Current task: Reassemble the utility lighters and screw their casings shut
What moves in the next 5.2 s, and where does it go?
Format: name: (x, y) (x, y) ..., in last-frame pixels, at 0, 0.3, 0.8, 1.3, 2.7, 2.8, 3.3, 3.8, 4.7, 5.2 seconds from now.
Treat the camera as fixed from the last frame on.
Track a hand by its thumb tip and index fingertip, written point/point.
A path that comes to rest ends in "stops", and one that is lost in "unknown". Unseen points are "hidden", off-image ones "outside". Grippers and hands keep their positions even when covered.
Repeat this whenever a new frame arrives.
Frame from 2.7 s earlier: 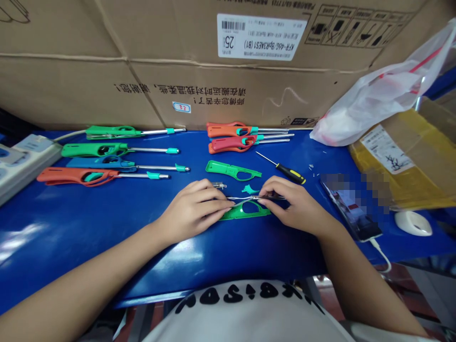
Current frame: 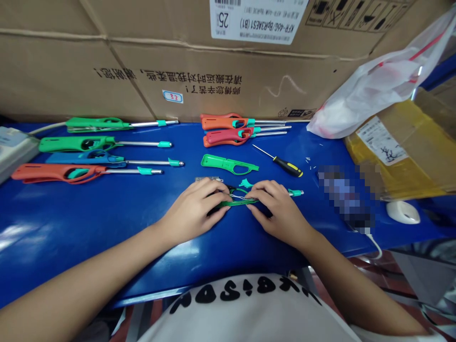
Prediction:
metal lighter nozzle tube with wires: (284, 194) (285, 192) (285, 197) (289, 197) (288, 196) (289, 197) (288, 196) (291, 197) stops
teal plastic trigger: (245, 183) (245, 183) (245, 183) (245, 183) (245, 183) (245, 183) (245, 183) (246, 183) (241, 199) (240, 202)
left hand: (228, 206)/(232, 203) (229, 205)/(233, 202) (229, 207)/(233, 201) (228, 207)/(234, 202) (228, 208)/(238, 197) (228, 208)/(238, 195) (227, 208)/(240, 198) (227, 210)/(238, 200) (228, 201)/(233, 197) (230, 205)/(236, 201)
right hand: (251, 204)/(247, 201) (248, 205)/(242, 201) (242, 206)/(242, 208) (257, 206)/(258, 206) (254, 211)/(251, 210) (254, 211)/(252, 211) (254, 213)/(247, 215) (251, 187)/(250, 183) (254, 203)/(250, 208) (254, 206)/(250, 210)

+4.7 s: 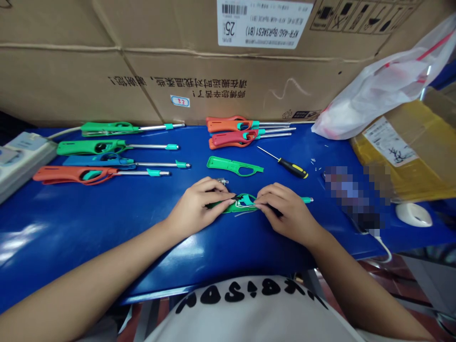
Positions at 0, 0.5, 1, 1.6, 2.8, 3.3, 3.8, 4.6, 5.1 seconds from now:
left hand: (234, 202)/(239, 198) (236, 206)/(242, 202) (237, 206)/(241, 202) (238, 207)/(242, 203) (239, 221)/(247, 206) (237, 216)/(249, 202) (237, 216)/(247, 200) (235, 213)/(246, 200) (233, 212)/(243, 201)

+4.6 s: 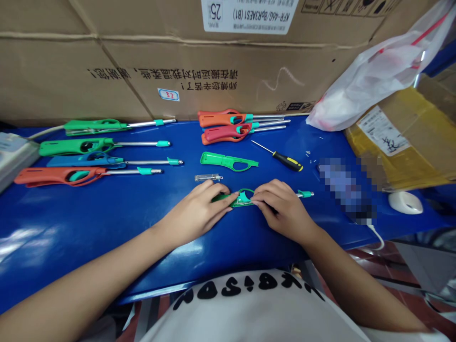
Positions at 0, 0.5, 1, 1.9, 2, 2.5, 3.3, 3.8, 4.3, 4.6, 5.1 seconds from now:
metal lighter nozzle tube with wires: (296, 195) (293, 193) (289, 187) (282, 186) (282, 185) (279, 185) (280, 184) (280, 180) (281, 180) (285, 178) (285, 181)
right hand: (256, 201)/(252, 205) (254, 204)/(247, 200) (256, 202)/(251, 201) (253, 203)/(251, 201) (254, 203)/(250, 202) (253, 207)/(245, 201) (252, 209)/(243, 203) (254, 202)/(249, 201) (253, 199)/(249, 197) (247, 193)/(246, 190) (242, 189)/(245, 197)

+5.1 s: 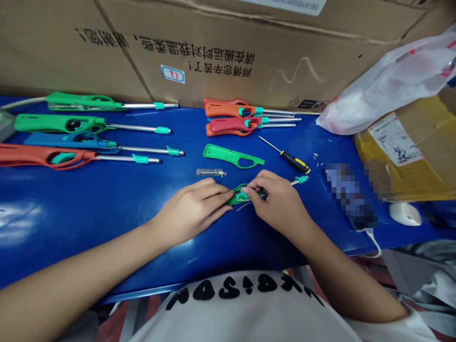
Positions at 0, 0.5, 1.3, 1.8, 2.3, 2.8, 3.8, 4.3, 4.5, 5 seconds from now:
metal lighter nozzle tube with wires: (294, 183) (294, 184) (293, 184) (292, 183) (290, 184) (277, 188) (292, 181) (297, 180) (278, 188) (292, 181)
right hand: (247, 187)/(249, 196) (246, 188)/(252, 197) (246, 188)/(248, 196) (248, 188)/(248, 194) (245, 188)/(246, 195) (259, 193)/(251, 184) (253, 195)/(251, 200) (253, 192)/(253, 191) (264, 199)/(260, 197) (253, 199)/(253, 198)

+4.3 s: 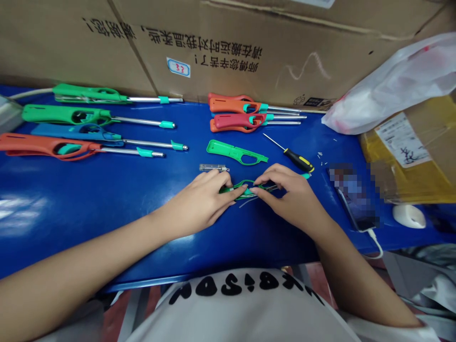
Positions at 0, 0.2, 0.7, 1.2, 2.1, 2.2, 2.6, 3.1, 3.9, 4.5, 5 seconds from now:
metal lighter nozzle tube with wires: (301, 178) (282, 185) (296, 178) (301, 178) (274, 190) (274, 190) (275, 193) (283, 192) (301, 184) stops
right hand: (256, 188)/(256, 187) (267, 196)/(263, 194) (256, 195)/(255, 195) (258, 193)/(256, 195) (277, 191)/(264, 190) (276, 191)/(264, 190) (273, 191)/(264, 194) (271, 194)/(266, 193) (265, 200)/(260, 198) stops

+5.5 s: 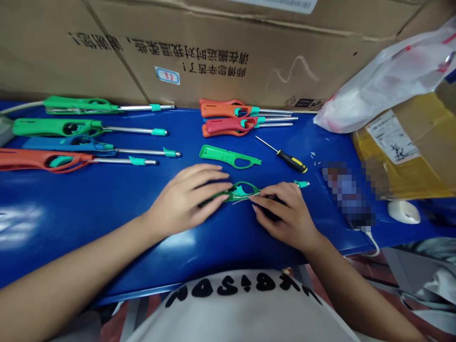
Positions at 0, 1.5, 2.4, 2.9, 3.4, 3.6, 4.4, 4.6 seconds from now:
left hand: (224, 197)/(234, 188) (226, 204)/(234, 200) (227, 204)/(234, 200) (228, 206)/(238, 201) (228, 206)/(240, 202) stops
right hand: (257, 205)/(250, 202) (244, 206)/(243, 207) (247, 204)/(246, 205) (247, 204)/(247, 206) (247, 205)/(245, 209) stops

